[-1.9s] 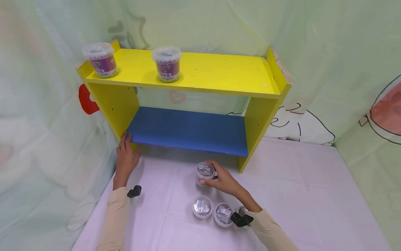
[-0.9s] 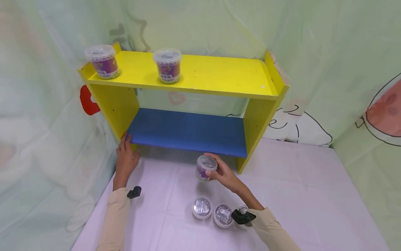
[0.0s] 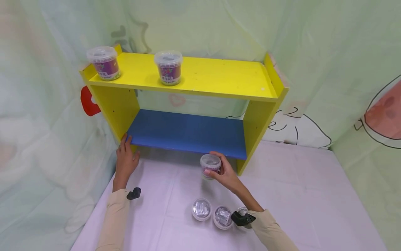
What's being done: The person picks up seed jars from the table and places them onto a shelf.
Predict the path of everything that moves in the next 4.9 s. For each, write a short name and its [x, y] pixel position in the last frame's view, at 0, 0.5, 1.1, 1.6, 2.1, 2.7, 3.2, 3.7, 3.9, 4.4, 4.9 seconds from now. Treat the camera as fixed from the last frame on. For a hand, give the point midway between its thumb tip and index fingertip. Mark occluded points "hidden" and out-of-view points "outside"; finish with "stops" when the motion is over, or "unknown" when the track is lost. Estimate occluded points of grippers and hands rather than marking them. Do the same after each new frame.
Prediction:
clear seed jar with purple label: [210, 166] [213, 164] [213, 164] [215, 160] [223, 150] [244, 127] [263, 97] [271, 80] [270, 75] [260, 77] [260, 76]
right hand: [217, 162] [220, 159] [220, 160] [222, 156] [230, 146] [252, 120] [273, 94] [283, 74] [281, 71] [271, 71] [271, 70]

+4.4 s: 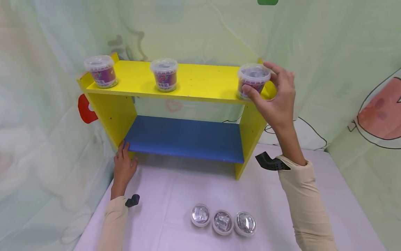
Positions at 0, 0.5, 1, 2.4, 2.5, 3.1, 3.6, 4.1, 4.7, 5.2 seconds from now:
left hand: [142, 150] [142, 150] [142, 151] [142, 151] [142, 151] [141, 150] [142, 150] [142, 150] [139, 150] [124, 139]
right hand: [264, 76] [264, 75] [263, 74] [271, 86] [273, 88] [272, 108] [254, 135] [218, 181] [208, 218] [207, 216]

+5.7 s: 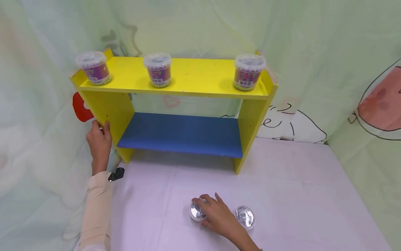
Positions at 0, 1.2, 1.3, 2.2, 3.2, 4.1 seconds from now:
clear seed jar with beige label: [199, 210] [192, 205] [191, 202] [179, 161] [178, 144] [153, 138]
right hand: [206, 211] [199, 202] [198, 199] [187, 161] [185, 142] [163, 135]

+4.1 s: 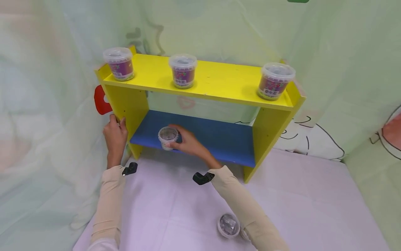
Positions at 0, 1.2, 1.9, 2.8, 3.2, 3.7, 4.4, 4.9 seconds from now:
clear seed jar with beige label: [168, 137] [148, 130] [139, 129] stops
right hand: [178, 135] [158, 127] [145, 127] [147, 126] [147, 127] [148, 128] [177, 143] [191, 154]

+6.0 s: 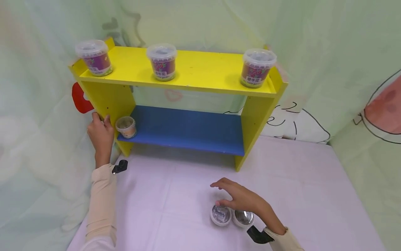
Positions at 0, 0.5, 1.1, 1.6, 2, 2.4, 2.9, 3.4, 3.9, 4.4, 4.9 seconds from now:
clear seed jar with beige label: [221, 214] [221, 214] [221, 213] [221, 214] [220, 214] [218, 212] [216, 205] [217, 190] [218, 181] [218, 175] [212, 167]
right hand: [222, 195] [227, 208] [228, 214] [228, 215] [227, 214] [225, 212] [222, 202] [224, 182] [228, 173] [227, 170] [217, 164]

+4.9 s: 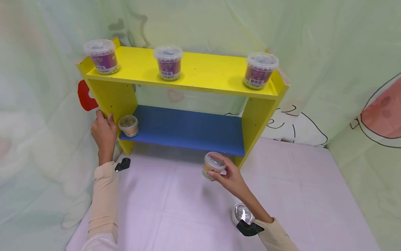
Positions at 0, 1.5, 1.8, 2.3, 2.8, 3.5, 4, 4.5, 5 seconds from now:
clear seed jar with beige label: [214, 166] [181, 133] [179, 133] [175, 132] stops
right hand: [219, 164] [191, 132] [189, 131] [185, 130] [184, 130] [183, 130] [184, 132] [195, 138] [204, 148]

